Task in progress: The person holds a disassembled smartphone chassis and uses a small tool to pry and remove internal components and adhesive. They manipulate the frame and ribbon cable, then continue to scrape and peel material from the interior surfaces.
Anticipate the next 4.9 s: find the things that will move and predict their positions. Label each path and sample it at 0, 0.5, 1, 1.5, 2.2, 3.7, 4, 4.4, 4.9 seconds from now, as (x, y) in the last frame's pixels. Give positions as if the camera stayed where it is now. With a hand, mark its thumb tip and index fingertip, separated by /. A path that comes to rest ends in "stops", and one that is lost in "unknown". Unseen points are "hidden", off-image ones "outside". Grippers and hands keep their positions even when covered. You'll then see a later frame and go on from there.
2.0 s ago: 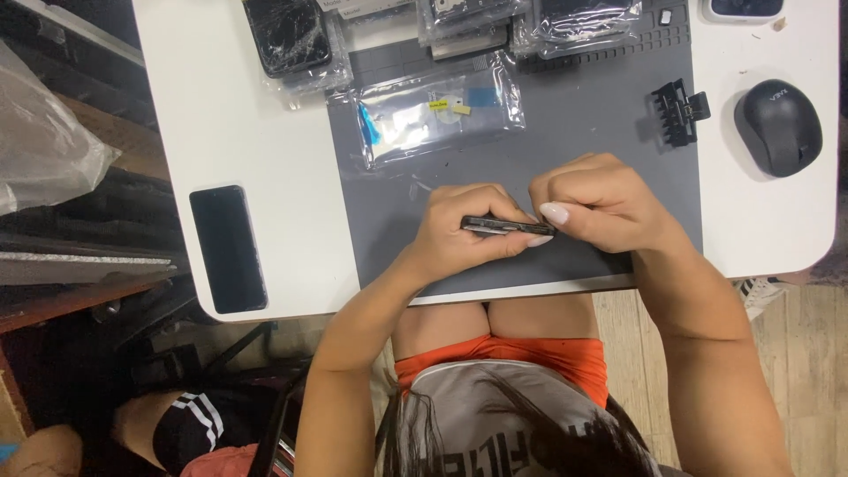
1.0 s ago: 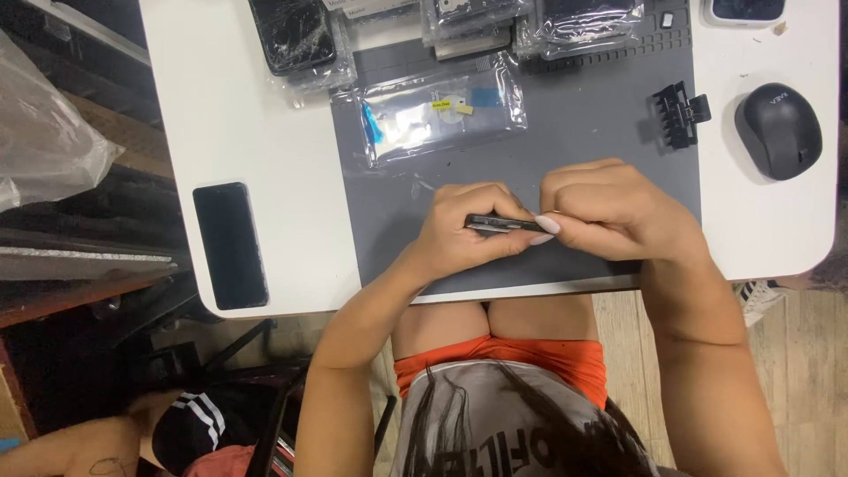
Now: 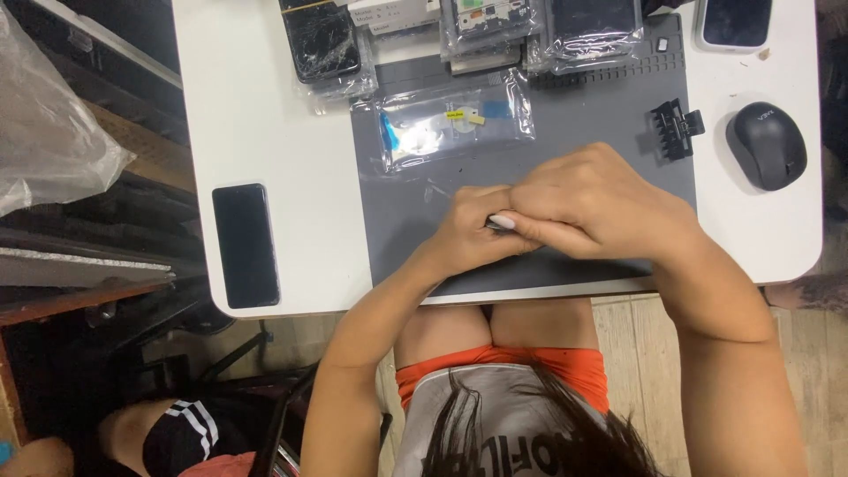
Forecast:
smartphone chassis with orange ribbon cable: (501, 223) (502, 224) (534, 239) (533, 234) (561, 222) (475, 203) stops
small dark pry tool: hidden hidden hidden hidden (623, 259) (540, 249) stops
left hand: (547, 234)/(524, 227) (543, 233)/(525, 223) (562, 253)/(558, 238) (561, 242)/(560, 229) (559, 222)/(571, 180) (528, 231)/(534, 169) (527, 226)/(541, 173) (550, 224)/(540, 166) (540, 217)/(525, 150)
right hand: (500, 215)/(545, 235) (510, 217)/(548, 225) (641, 216)/(683, 255) (614, 307)/(616, 292) (638, 251)/(619, 272) (558, 240)/(537, 257) (561, 239)/(542, 264) (566, 237)/(537, 258) (547, 247)/(557, 247)

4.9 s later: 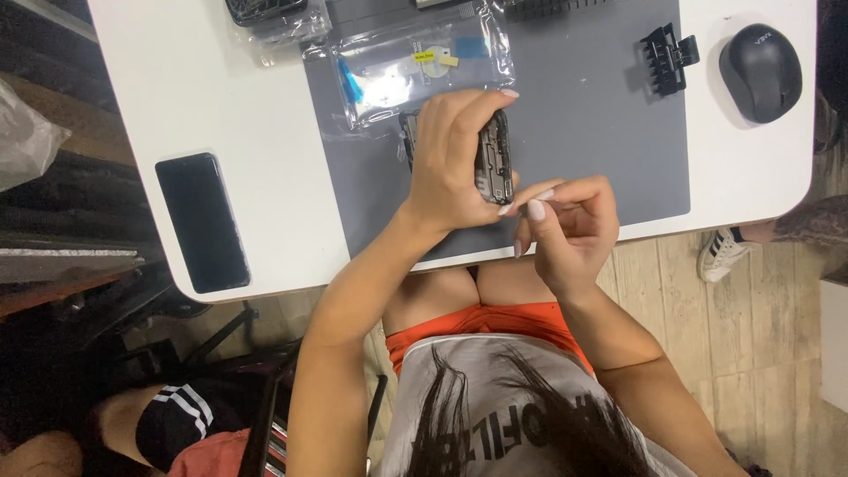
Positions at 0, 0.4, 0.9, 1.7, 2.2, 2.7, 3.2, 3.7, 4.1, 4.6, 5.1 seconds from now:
smartphone chassis with orange ribbon cable: (458, 156) (463, 155) (459, 153) (459, 155) (457, 154) (463, 161) (465, 164) (464, 162) (463, 161) (466, 160) (492, 136)
small dark pry tool: (525, 211) (539, 204) (529, 202) (531, 180) (530, 182) (536, 171) (540, 147) (536, 150) (534, 182) (532, 187) (554, 179)
left hand: (529, 169)/(509, 92) (540, 185)/(516, 101) (539, 184)/(513, 99) (527, 153)/(526, 99) (502, 157)/(522, 95) (520, 162)/(526, 104) (509, 168)/(534, 108) (504, 168)/(530, 100) (520, 158)/(525, 101) (529, 159)/(539, 108) (508, 132)/(542, 94)
right hand: (536, 203)/(547, 202) (562, 195)/(539, 215) (548, 188)/(531, 216) (543, 163)/(534, 209) (542, 163)/(535, 208) (554, 153)/(543, 198) (558, 131)/(544, 179) (549, 134)/(541, 186) (547, 158)/(540, 205) (539, 171)/(539, 193) (559, 168)/(552, 166)

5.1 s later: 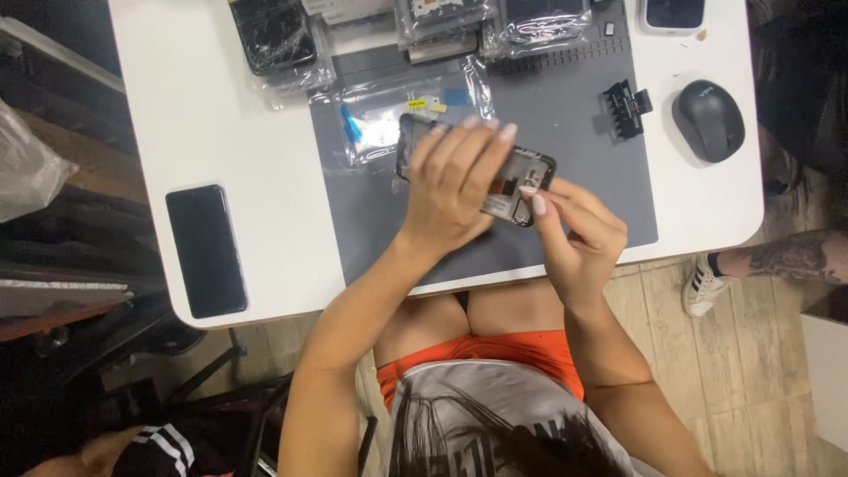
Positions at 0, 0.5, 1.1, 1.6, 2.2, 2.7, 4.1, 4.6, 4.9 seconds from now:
smartphone chassis with orange ribbon cable: (476, 170) (506, 141) (446, 134) (421, 129) (404, 120) (400, 107) (436, 129) (461, 150) (462, 150)
small dark pry tool: (531, 207) (598, 192) (524, 210) (464, 225) (454, 186) (472, 150) (476, 162) (492, 159) (489, 167)
left hand: (489, 167)/(515, 134) (479, 160)/(454, 116) (448, 121)/(446, 105) (422, 116)/(424, 103) (414, 104)/(391, 85) (411, 90)/(394, 67) (462, 133)/(431, 102) (468, 136)/(467, 112) (473, 136)/(472, 117)
right hand: (535, 197)/(529, 196) (586, 181)/(571, 176) (451, 230)/(450, 220) (468, 218)/(473, 240) (453, 174)/(468, 204) (478, 135)/(481, 162) (483, 150)/(497, 174) (498, 141)/(500, 172) (496, 151)/(501, 182)

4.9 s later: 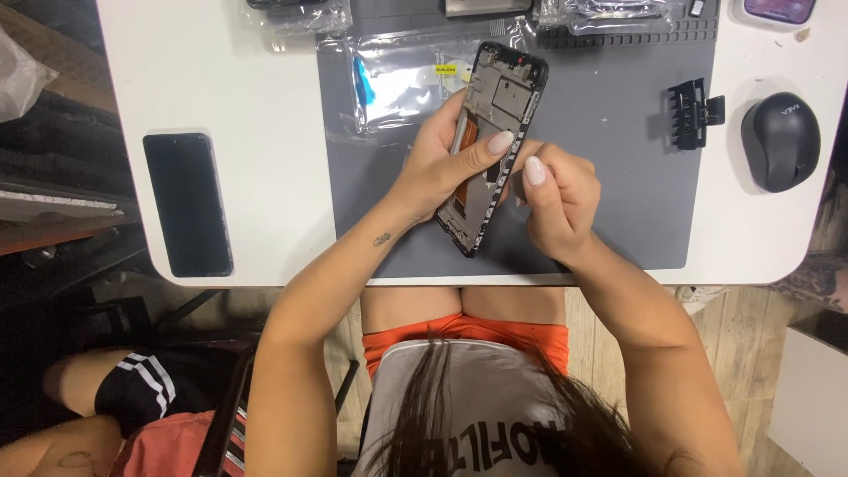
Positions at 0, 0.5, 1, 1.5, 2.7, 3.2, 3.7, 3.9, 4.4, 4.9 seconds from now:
smartphone chassis with orange ribbon cable: (492, 148) (483, 137) (478, 134) (473, 129) (484, 142) (435, 99) (438, 107) (422, 99) (430, 103) (419, 95)
small dark pry tool: (521, 179) (516, 178) (511, 181) (510, 169) hidden hidden hidden (480, 185) hidden hidden
left hand: (508, 137)/(510, 106) (503, 132)/(491, 95) (501, 130)/(484, 90) (500, 123)/(479, 82) (515, 136)/(476, 116) (452, 70)/(433, 51) (453, 83)/(443, 58) (430, 73)/(422, 54) (443, 75)/(430, 54) (426, 69)/(417, 47)
right hand: (534, 163)/(530, 197) (530, 162)/(529, 195) (522, 167)/(524, 200) (523, 157)/(524, 185) (550, 122)/(541, 166) (495, 154)/(494, 195) (500, 156)/(503, 189) (490, 172)/(488, 210) (494, 166)/(500, 202) (490, 169)/(492, 204)

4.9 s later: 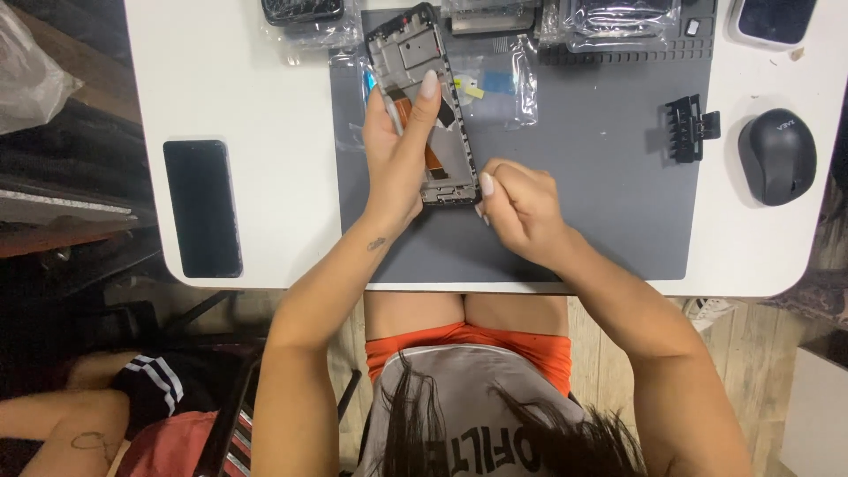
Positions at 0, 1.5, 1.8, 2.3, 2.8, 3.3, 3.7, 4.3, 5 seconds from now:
smartphone chassis with orange ribbon cable: (423, 107) (437, 116) (473, 145) (510, 187) (502, 182) (495, 177) (490, 172) (489, 170) (438, 126)
small dark pry tool: hidden hidden hidden (624, 126) (563, 172) hidden hidden hidden hidden
left hand: (429, 83)/(421, 63) (454, 96)/(436, 71) (497, 129)/(480, 97) (527, 186)/(523, 140) (521, 175)/(518, 135) (514, 167)/(511, 132) (507, 161)/(500, 128) (506, 157)/(497, 125) (443, 104)/(438, 82)
right hand: (489, 178)/(491, 211) (494, 166)/(494, 209) (525, 150)/(517, 193) (649, 97)/(589, 145) (571, 144)/(567, 200) (540, 166)/(549, 214) (537, 171)/(542, 217) (540, 167)/(542, 214) (496, 192)/(510, 218)

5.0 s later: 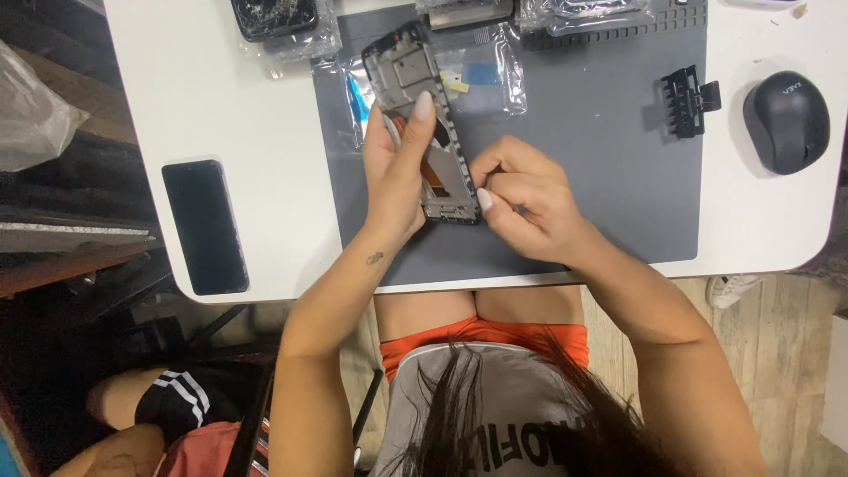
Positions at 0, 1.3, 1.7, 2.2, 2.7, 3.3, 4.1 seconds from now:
smartphone chassis with orange ribbon cable: (423, 126) (430, 131) (430, 130) (432, 130) (433, 131) (433, 133) (437, 138)
left hand: (424, 103)/(420, 81) (433, 103)/(431, 90) (434, 104)/(429, 91) (438, 106)/(431, 92) (435, 105)/(431, 90) (438, 108)/(430, 91) (449, 115)/(435, 93)
right hand: (484, 188)/(501, 214) (489, 157)/(498, 206) (485, 163)/(506, 210) (475, 190)/(499, 227) (478, 194)/(515, 226) (475, 194)/(517, 223) (485, 173)/(510, 217)

